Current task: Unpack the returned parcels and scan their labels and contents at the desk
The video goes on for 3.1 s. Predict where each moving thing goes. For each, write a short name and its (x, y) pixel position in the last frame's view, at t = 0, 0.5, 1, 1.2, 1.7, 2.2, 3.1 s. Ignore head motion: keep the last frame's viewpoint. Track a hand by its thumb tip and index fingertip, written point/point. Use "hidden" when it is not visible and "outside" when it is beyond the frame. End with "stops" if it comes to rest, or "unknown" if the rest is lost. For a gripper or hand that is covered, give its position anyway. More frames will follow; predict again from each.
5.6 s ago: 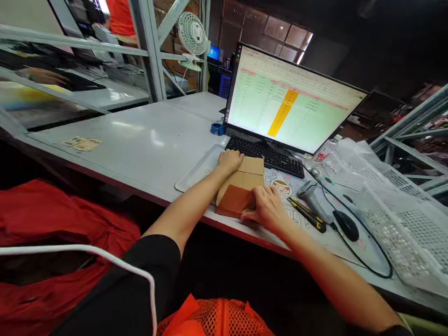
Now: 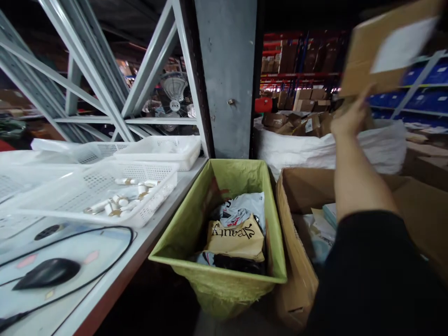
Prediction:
brown cardboard shipping box: (389, 47) (312, 105) hidden hidden hidden hidden hidden
right hand: (366, 114)/(382, 101) (222, 161)/(221, 158) outside outside unknown

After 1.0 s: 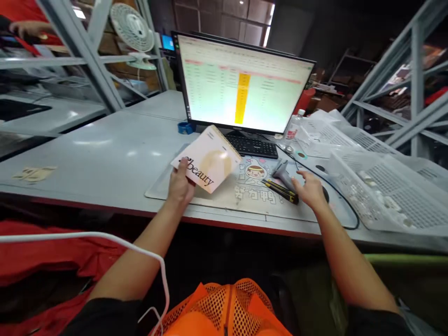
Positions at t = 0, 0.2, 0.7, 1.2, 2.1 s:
cream beauty product box: (208, 160) (206, 160) (230, 198) (232, 200) (218, 192)
left hand: (179, 154)/(181, 155) (187, 160)/(188, 156) (219, 239)/(223, 196) (214, 228)/(220, 191) (205, 205)/(205, 185)
right hand: (294, 181)/(296, 174) (278, 177)/(287, 171) unknown

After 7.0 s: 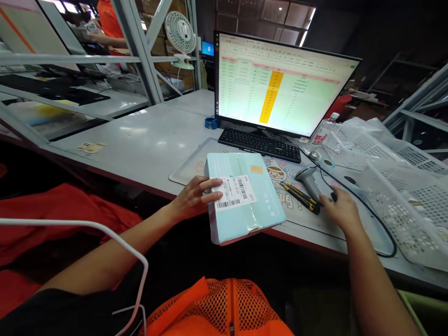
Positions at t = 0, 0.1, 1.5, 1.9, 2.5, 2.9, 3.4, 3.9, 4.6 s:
grey barcode scanner: (310, 183) (311, 183) hidden (306, 169) (311, 184) stops
light blue shipping box: (243, 196) (245, 196) (243, 191) (241, 191) (238, 187) (241, 188) (242, 188) (217, 155) (217, 185)
yellow and black utility knife: (302, 198) (302, 198) (302, 198) (302, 198) (302, 198) (302, 198) hidden hidden (282, 183)
left hand: (218, 197)/(220, 195) (219, 198)/(223, 195) (219, 196)/(220, 179) (220, 196)/(217, 180) (219, 192)/(216, 179) (219, 191)/(216, 177) (220, 193)/(216, 177) (204, 170)/(196, 151) (231, 161)/(225, 155)
right hand: (322, 194)/(331, 187) (314, 188)/(324, 181) unknown

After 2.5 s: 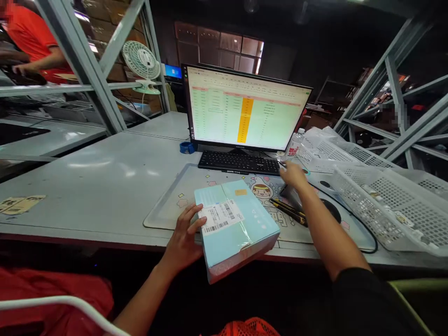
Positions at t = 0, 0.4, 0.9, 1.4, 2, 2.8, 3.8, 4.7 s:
light blue shipping box: (234, 227) (238, 227) (239, 228) (206, 194) (208, 224) (209, 225) (192, 215) (199, 197)
yellow and black utility knife: (290, 212) (290, 212) hidden hidden (273, 205) (255, 206) (283, 222) (240, 192)
left hand: (211, 233)/(207, 222) (211, 233)/(207, 220) (213, 234)/(207, 219) (193, 215)/(179, 191) (220, 194)/(212, 187) (199, 197)/(196, 191) (224, 276)/(223, 259) (196, 212)/(188, 184)
right hand: (285, 174)/(288, 171) (264, 175)/(265, 170) (262, 170)/(264, 168) (264, 194)/(262, 185) (270, 197)/(264, 198) (251, 209)/(247, 196) (276, 227)/(274, 211) (235, 194)/(235, 185)

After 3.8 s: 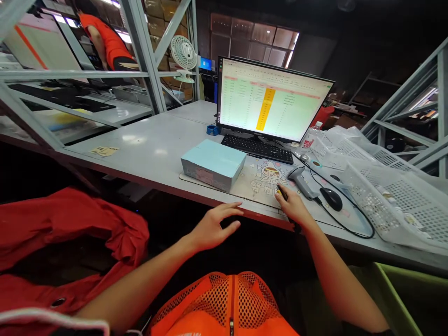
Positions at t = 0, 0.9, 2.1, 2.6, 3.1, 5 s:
light blue shipping box: (214, 163) (218, 160) (216, 158) (214, 158) (214, 163) (221, 177)
yellow and black utility knife: (283, 193) (244, 155) (241, 156) (243, 141) (212, 141) (294, 189)
left hand: (231, 206)/(231, 198) (214, 172)/(210, 151) (218, 171)/(208, 152) (215, 170)/(210, 161) (215, 172)/(209, 166) (204, 202)/(205, 201)
right hand: (276, 193)/(277, 184) (246, 164)/(247, 159) (244, 168)/(245, 161) (235, 150)/(230, 148) (203, 151)/(205, 154) (246, 142)/(247, 146)

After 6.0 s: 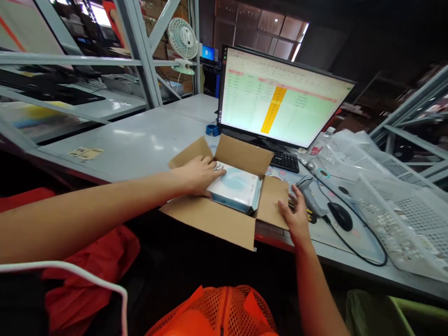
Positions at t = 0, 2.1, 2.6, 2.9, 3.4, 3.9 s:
grey barcode scanner: (311, 195) (311, 195) (311, 195) (311, 195) (302, 192) (300, 195)
pale blue-white product box: (234, 186) hidden hidden hidden (216, 166) (231, 161)

